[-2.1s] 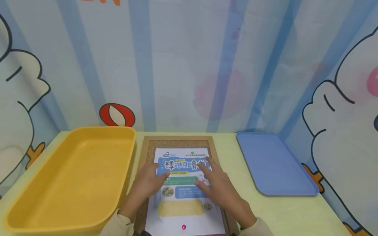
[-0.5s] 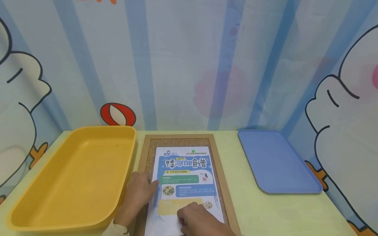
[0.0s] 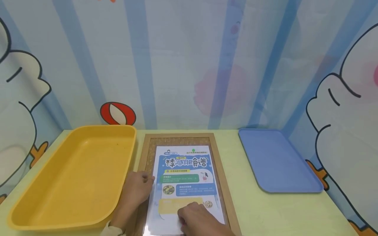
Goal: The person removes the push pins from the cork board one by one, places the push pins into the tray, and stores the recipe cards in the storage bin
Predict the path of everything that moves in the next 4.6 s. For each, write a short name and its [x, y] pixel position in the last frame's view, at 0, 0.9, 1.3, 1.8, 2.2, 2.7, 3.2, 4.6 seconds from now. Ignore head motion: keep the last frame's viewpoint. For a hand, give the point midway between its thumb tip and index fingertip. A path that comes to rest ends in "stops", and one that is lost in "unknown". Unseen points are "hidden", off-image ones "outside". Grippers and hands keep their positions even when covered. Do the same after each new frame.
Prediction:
left hand: [153, 172] [160, 183] [162, 187] [164, 191] stops
right hand: [181, 217] [181, 221] [181, 221] [181, 221] [183, 220] [182, 220] [183, 220] [236, 154]

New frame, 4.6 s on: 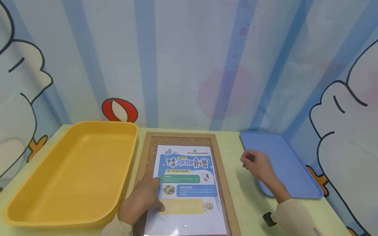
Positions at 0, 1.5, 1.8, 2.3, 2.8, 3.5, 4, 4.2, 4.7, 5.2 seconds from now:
pink push pin: [243, 165] hidden hidden hidden hidden [270, 157] stops
right hand: [237, 157] [265, 151] [264, 151] [263, 151] [236, 145] [193, 148] stops

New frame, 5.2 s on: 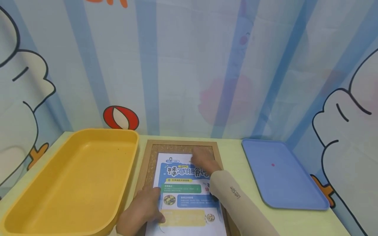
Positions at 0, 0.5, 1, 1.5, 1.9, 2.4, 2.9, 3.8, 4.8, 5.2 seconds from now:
right hand: [192, 156] [192, 155] [193, 155] [196, 155] [203, 153] [232, 153] [263, 159] [270, 162] [267, 161] [247, 154]

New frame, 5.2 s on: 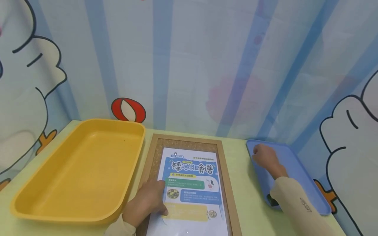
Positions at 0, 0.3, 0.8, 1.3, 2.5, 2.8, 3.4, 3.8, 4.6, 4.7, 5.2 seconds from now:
right hand: [251, 154] [220, 146] [185, 150] [174, 150] [173, 150] [172, 150] [174, 151] [173, 151] [175, 149] [176, 149] [193, 146]

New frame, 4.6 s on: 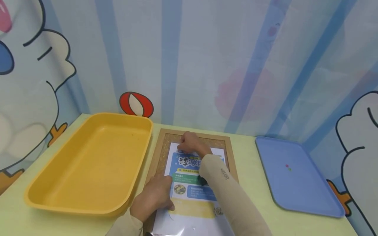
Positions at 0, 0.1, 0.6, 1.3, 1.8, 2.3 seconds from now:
left hand: [173, 191] [173, 191] [174, 191] [174, 190] [170, 175] [166, 171]
right hand: [182, 145] [184, 145] [201, 142] [265, 153] [277, 161] [280, 162]

